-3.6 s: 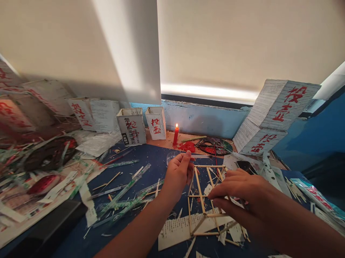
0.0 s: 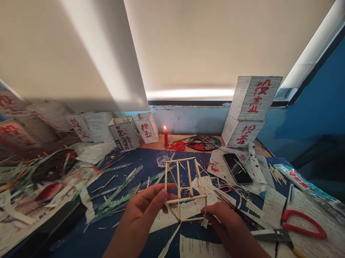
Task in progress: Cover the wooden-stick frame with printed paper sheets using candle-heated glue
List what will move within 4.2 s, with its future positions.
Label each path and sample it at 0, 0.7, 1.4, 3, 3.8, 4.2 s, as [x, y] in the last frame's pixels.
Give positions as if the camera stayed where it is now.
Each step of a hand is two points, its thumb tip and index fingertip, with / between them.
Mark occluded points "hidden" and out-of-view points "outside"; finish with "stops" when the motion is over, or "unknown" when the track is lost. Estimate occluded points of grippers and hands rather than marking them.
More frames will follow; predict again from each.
wooden-stick frame: [185, 189] [199, 191] [186, 185] [184, 183] [184, 183] [188, 183]
left hand: [165, 188]/[173, 188] [175, 220]/[188, 217] [138, 194]/[138, 192] [141, 203]/[137, 201] [165, 169]/[168, 163] [177, 183]/[180, 176]
right hand: [210, 216]/[204, 217] [206, 179]/[205, 174] [199, 176]/[198, 177] [267, 193]/[265, 188] [246, 184]/[242, 178] [202, 192]/[199, 190]

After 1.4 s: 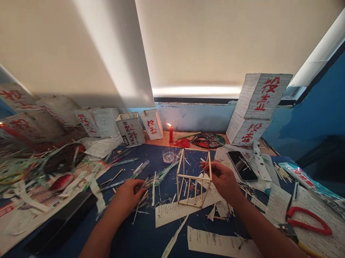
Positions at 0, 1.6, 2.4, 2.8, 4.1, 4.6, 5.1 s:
yellow-handled scissors: [294, 237] [294, 237] [294, 237] [294, 237] [298, 241] [308, 250] [271, 205]
red-handled scissors: [303, 219] [303, 219] [303, 219] [303, 219] [299, 228] [288, 214] [277, 201]
left hand: [146, 187]/[146, 185] [152, 194]/[147, 192] [173, 164]/[175, 158] [184, 177]/[187, 171] unknown
right hand: [206, 171]/[205, 172] [277, 187]/[273, 183] [253, 180]/[248, 174] [208, 187]/[205, 185] [288, 236]/[291, 230] [294, 228]/[286, 224] [271, 202]/[269, 190]

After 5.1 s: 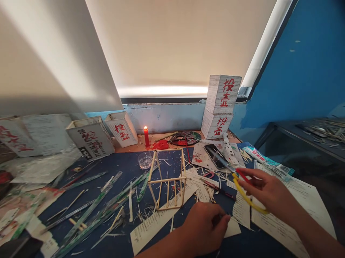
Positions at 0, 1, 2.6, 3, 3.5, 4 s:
yellow-handled scissors: [240, 183] [246, 151] [239, 149] stops
red-handled scissors: [244, 178] [249, 147] [239, 144] stops
teal and red plastic packet: [265, 160] [265, 160] [265, 160] [262, 156] stops
left hand: [228, 221]/[224, 230] [230, 224]/[229, 229] outside/[282, 255] outside/[276, 233] [274, 253]/[273, 229] [276, 245]/[273, 230]
right hand: [240, 180]/[238, 171] [247, 149]/[247, 144] [292, 177]/[290, 171] [280, 163]/[281, 162] [265, 152]/[266, 151] [259, 151]/[261, 152]

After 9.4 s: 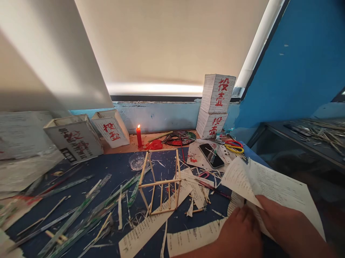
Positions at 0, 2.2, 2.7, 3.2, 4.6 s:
large printed paper sheet: hidden hidden hidden [212, 197] [172, 148]

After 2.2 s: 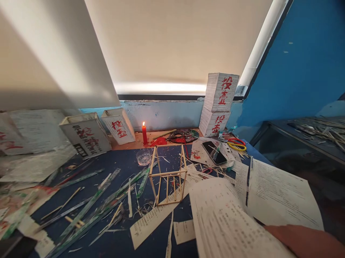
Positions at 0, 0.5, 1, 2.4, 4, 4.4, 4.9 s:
large printed paper sheet: hidden hidden [215, 188] [177, 144] [176, 175] [175, 175] [178, 172]

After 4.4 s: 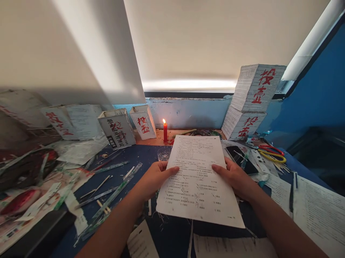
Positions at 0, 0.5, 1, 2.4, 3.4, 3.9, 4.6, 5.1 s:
large printed paper sheet: [198, 181] [202, 178] [202, 177] [206, 174] [204, 172] stops
short translucent glue stick: hidden hidden hidden hidden hidden hidden [280, 155] [206, 116]
left hand: [182, 166]/[184, 170] [201, 170]/[194, 160] [214, 181]/[198, 153] [222, 218]/[220, 184] [220, 209]/[220, 184] [223, 209]/[222, 185] [226, 230]/[220, 184] [225, 250]/[224, 188]
right hand: [212, 164]/[212, 159] [215, 163]/[213, 155] [217, 160]/[217, 142] [267, 164]/[262, 160] [268, 166]/[259, 163] [264, 160]/[264, 166] [278, 150]/[268, 160] [208, 118]/[209, 117]

